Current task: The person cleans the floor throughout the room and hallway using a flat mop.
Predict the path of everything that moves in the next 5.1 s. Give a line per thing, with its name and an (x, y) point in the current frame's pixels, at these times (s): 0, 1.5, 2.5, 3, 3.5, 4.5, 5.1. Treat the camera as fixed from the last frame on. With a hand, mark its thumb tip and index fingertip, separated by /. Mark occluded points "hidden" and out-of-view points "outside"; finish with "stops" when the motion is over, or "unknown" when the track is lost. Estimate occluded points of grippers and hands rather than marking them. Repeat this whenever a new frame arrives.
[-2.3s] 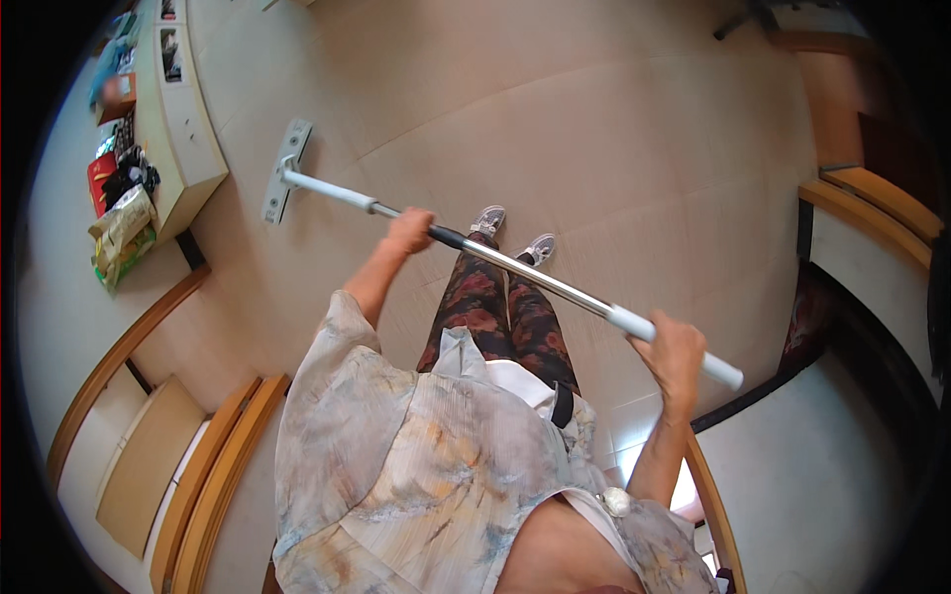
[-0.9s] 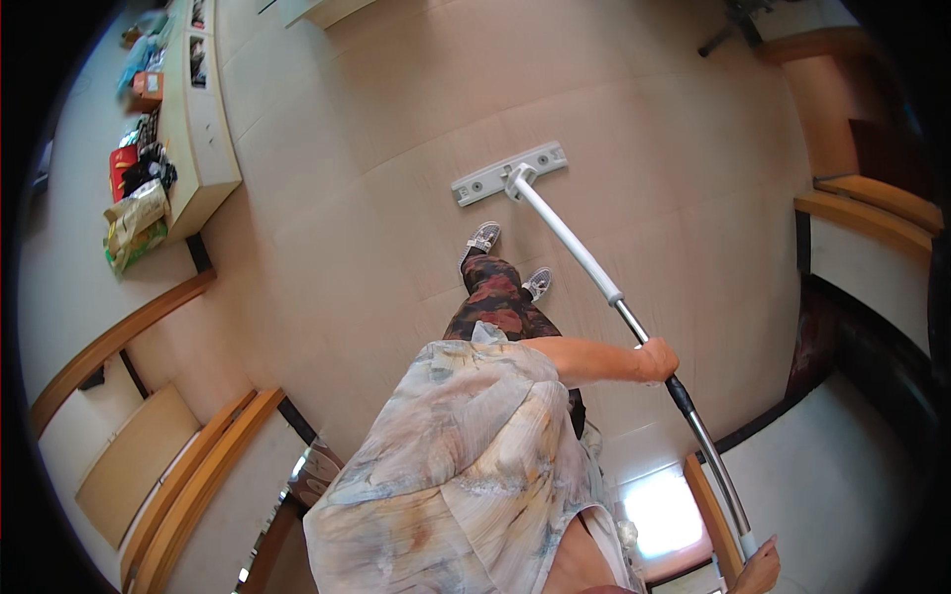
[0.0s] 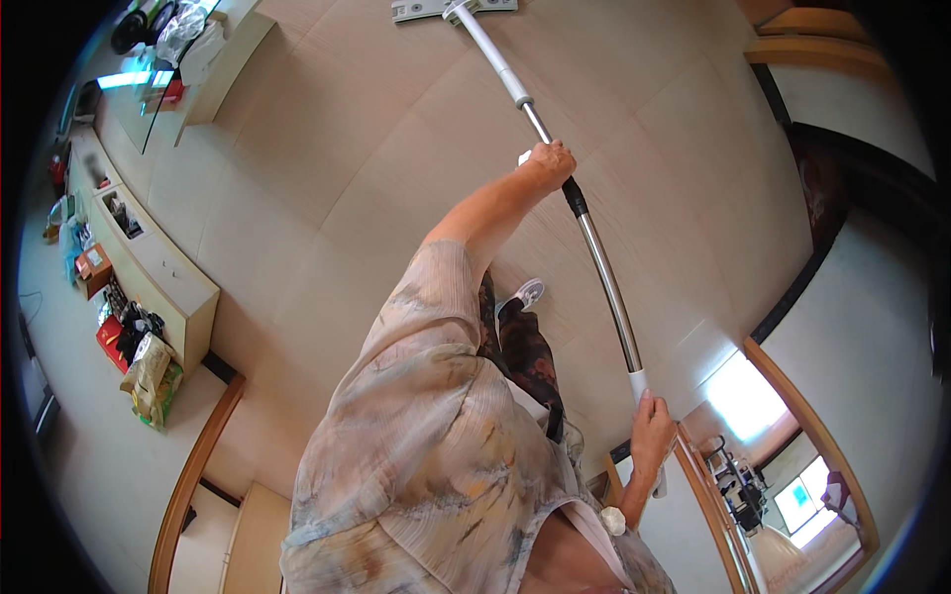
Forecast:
flat mop with metal handle: (572, 193) (565, 448) (522, 454) (523, 457) (523, 498) (535, 394) (547, 436)
left hand: (556, 177)/(560, 171) (538, 417)/(544, 411) (501, 387)/(504, 384) (501, 389)/(502, 386) (500, 461)/(504, 454) (500, 321)/(503, 317) (527, 390)/(531, 386)
right hand: (650, 397)/(648, 409) (588, 545)/(576, 552) (527, 523)/(521, 528) (520, 531)/(517, 533) (515, 588)/(509, 590) (544, 502)/(543, 508) (523, 540)/(518, 544)

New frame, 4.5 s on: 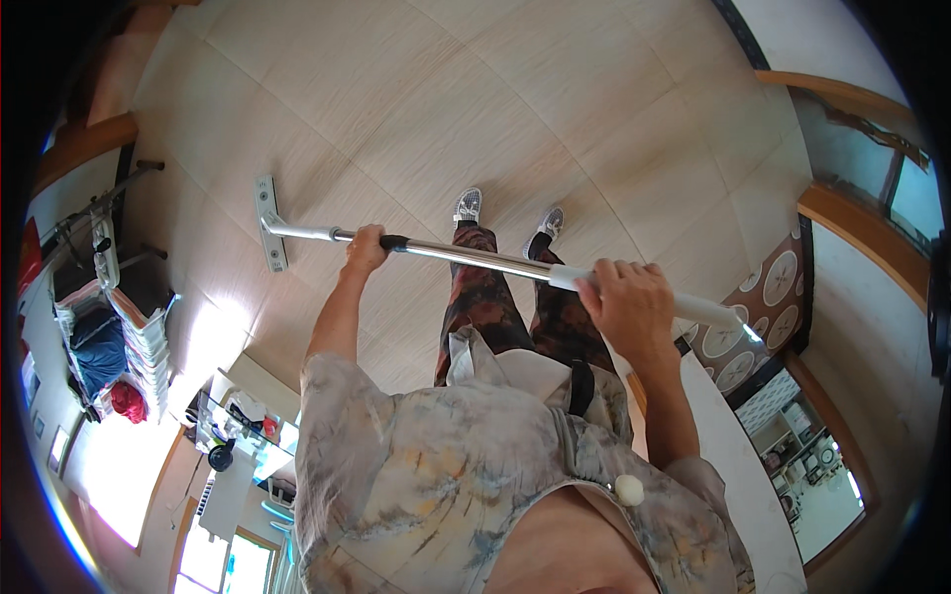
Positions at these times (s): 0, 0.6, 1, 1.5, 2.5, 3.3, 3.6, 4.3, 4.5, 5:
flat mop with metal handle: (409, 245) (530, 212) (681, 311) (662, 281) (660, 285) (695, 277) (710, 269) (755, 245) (764, 158) (785, 135)
left hand: (388, 244)/(383, 241) (499, 210)/(496, 203) (652, 298)/(652, 286) (627, 253)/(629, 247) (613, 249)/(614, 240) (645, 243)/(645, 240) (669, 249)/(669, 242) (742, 235)/(738, 224) (737, 141)/(737, 140) (744, 112)/(748, 113)
right hand: (589, 280)/(610, 283) (719, 324)/(725, 336) (768, 432)/(760, 444) (683, 412)/(678, 421) (680, 435)/(665, 448) (725, 408)/(717, 420) (752, 400)/(745, 411) (810, 392)/(807, 400) (809, 316)/(805, 325) (815, 264)/(811, 275)

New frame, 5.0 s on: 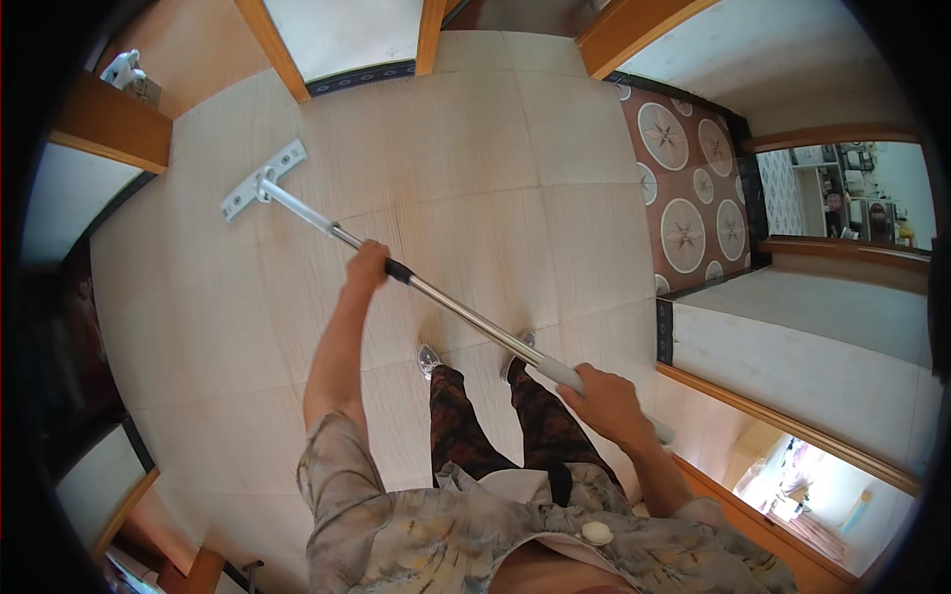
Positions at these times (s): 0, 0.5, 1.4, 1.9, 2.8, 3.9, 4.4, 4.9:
flat mop with metal handle: (401, 273) (621, 368) (636, 192) (646, 215) (645, 378) (629, 335) (636, 359) (501, 424)
left hand: (384, 268)/(388, 260) (592, 369)/(588, 359) (609, 188)/(610, 187) (619, 211)/(619, 208) (668, 406)/(662, 398) (656, 350)/(652, 345) (680, 365)/(677, 361) (483, 415)/(477, 410)
right hand: (566, 391)/(584, 385) (749, 425)/(750, 431) (712, 323)/(711, 333) (733, 329)/(730, 341) (780, 442)/(777, 454) (784, 362)/(787, 377) (800, 331)/(803, 338) (655, 381)/(662, 373)

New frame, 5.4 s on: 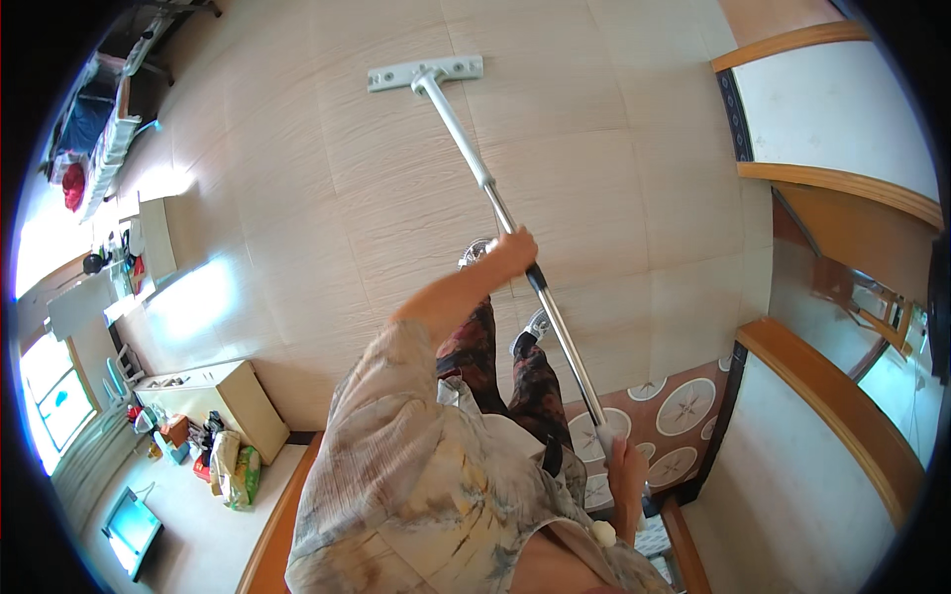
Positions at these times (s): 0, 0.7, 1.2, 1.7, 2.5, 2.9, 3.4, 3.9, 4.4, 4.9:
flat mop with metal handle: (535, 276) (556, 335) (394, 170) (466, 236) (584, 344) (382, 293) (394, 302) (590, 319) (558, 318) (456, 304)
crumpled white tissue: hidden hidden (359, 175) hidden hidden (349, 301) (371, 312) (607, 332) (574, 333) (422, 293)
left hand: (521, 264)/(523, 256) (574, 387)/(576, 381) (389, 172)/(394, 163) (454, 224)/(455, 216) (617, 375)/(615, 372) (368, 283)/(368, 281) (388, 293)/(386, 290) (635, 339)/(633, 334) (607, 338)/(605, 332) (450, 296)/(447, 289)
right hand: (624, 440)/(615, 452) (693, 496)/(687, 506) (534, 285)/(547, 303) (628, 356)/(630, 375) (772, 463)/(768, 477) (534, 340)/(554, 348) (537, 330)/(560, 335) (814, 383)/(820, 393) (799, 376)/(804, 388) (624, 380)/(639, 388)

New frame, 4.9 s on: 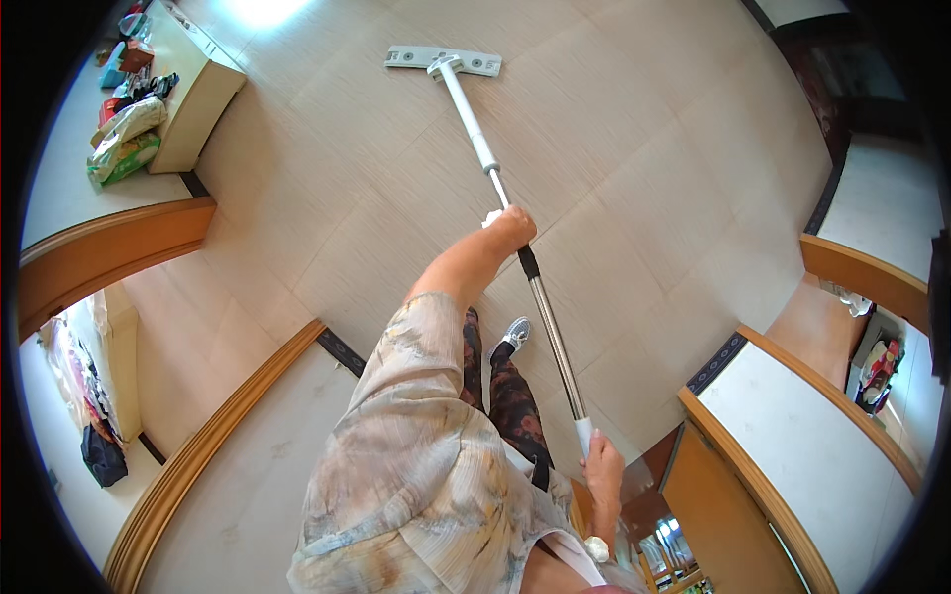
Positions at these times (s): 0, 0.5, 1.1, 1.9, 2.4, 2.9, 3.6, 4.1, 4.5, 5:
flat mop with metal handle: (528, 260) (549, 368) (444, 293) (266, 203) (276, 198) (377, 269) (568, 366) (402, 309) (285, 286) (310, 304)
crumpled white tissue: (492, 218) (548, 394) (446, 312) (247, 213) (256, 220) (348, 267) (585, 390) (366, 307) (277, 309) (301, 321)
left hand: (508, 246)/(511, 239) (563, 420)/(566, 415) (478, 317)/(477, 315) (269, 190)/(273, 187) (274, 195)/(275, 183) (375, 256)/(374, 255) (605, 406)/(606, 403) (390, 304)/(389, 303) (286, 287)/(286, 281) (314, 296)/(313, 291)
right hand: (601, 436)/(590, 450) (637, 546)/(628, 562) (613, 465)/(619, 460) (320, 284)/(334, 277) (338, 265)/(352, 257) (513, 390)/(523, 375) (719, 505)/(731, 500) (554, 379)/(573, 369) (382, 313)/(400, 299) (428, 339)/(445, 321)

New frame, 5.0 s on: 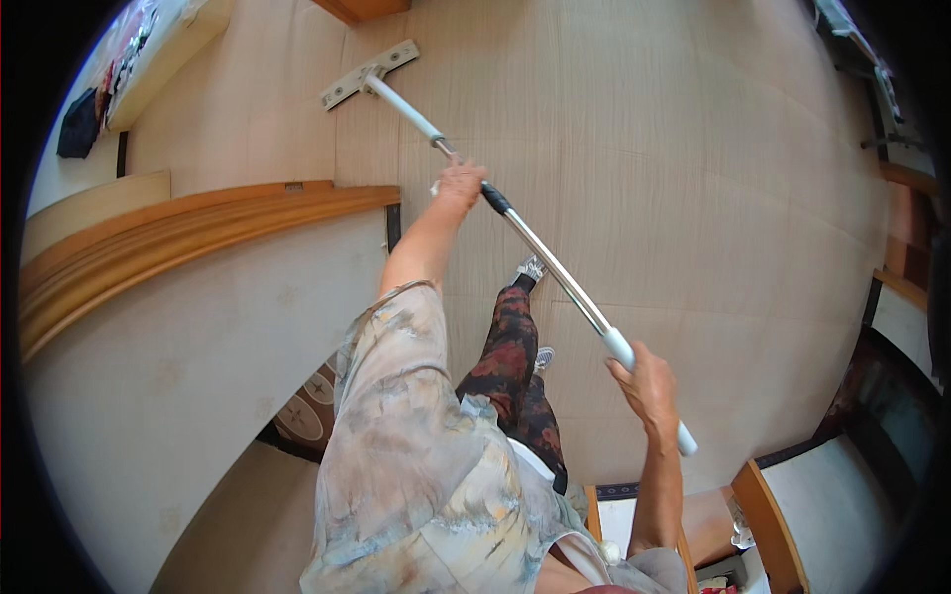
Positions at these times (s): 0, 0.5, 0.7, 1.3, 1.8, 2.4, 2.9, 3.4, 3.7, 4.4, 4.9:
flat mop with metal handle: (495, 199) (606, 412) (592, 412) (577, 368) (555, 295) (558, 455) (558, 457) (599, 389) (567, 437) (477, 494) (546, 493)
crumpled white tissue: (435, 189) (566, 369) (587, 425) (546, 326) (506, 236) (545, 458) (546, 471) (587, 323) (557, 382) (466, 501) (565, 455)
left hand: (474, 183)/(477, 177) (595, 391)/(593, 386) (610, 446)/(608, 443) (583, 409)/(583, 408) (533, 261)/(532, 257) (555, 479)/(554, 476) (547, 491)/(548, 488) (591, 352)/(592, 348) (562, 406)/(565, 402) (461, 516)/(464, 515) (554, 473)/(556, 470)
right hand: (613, 362)/(632, 359) (666, 558)/(678, 557) outside/(677, 593) (616, 565)/(626, 567) (596, 474)/(607, 474) outside outside (550, 528)/(555, 532) (524, 558)/(529, 562) outside (453, 564)/(450, 568)

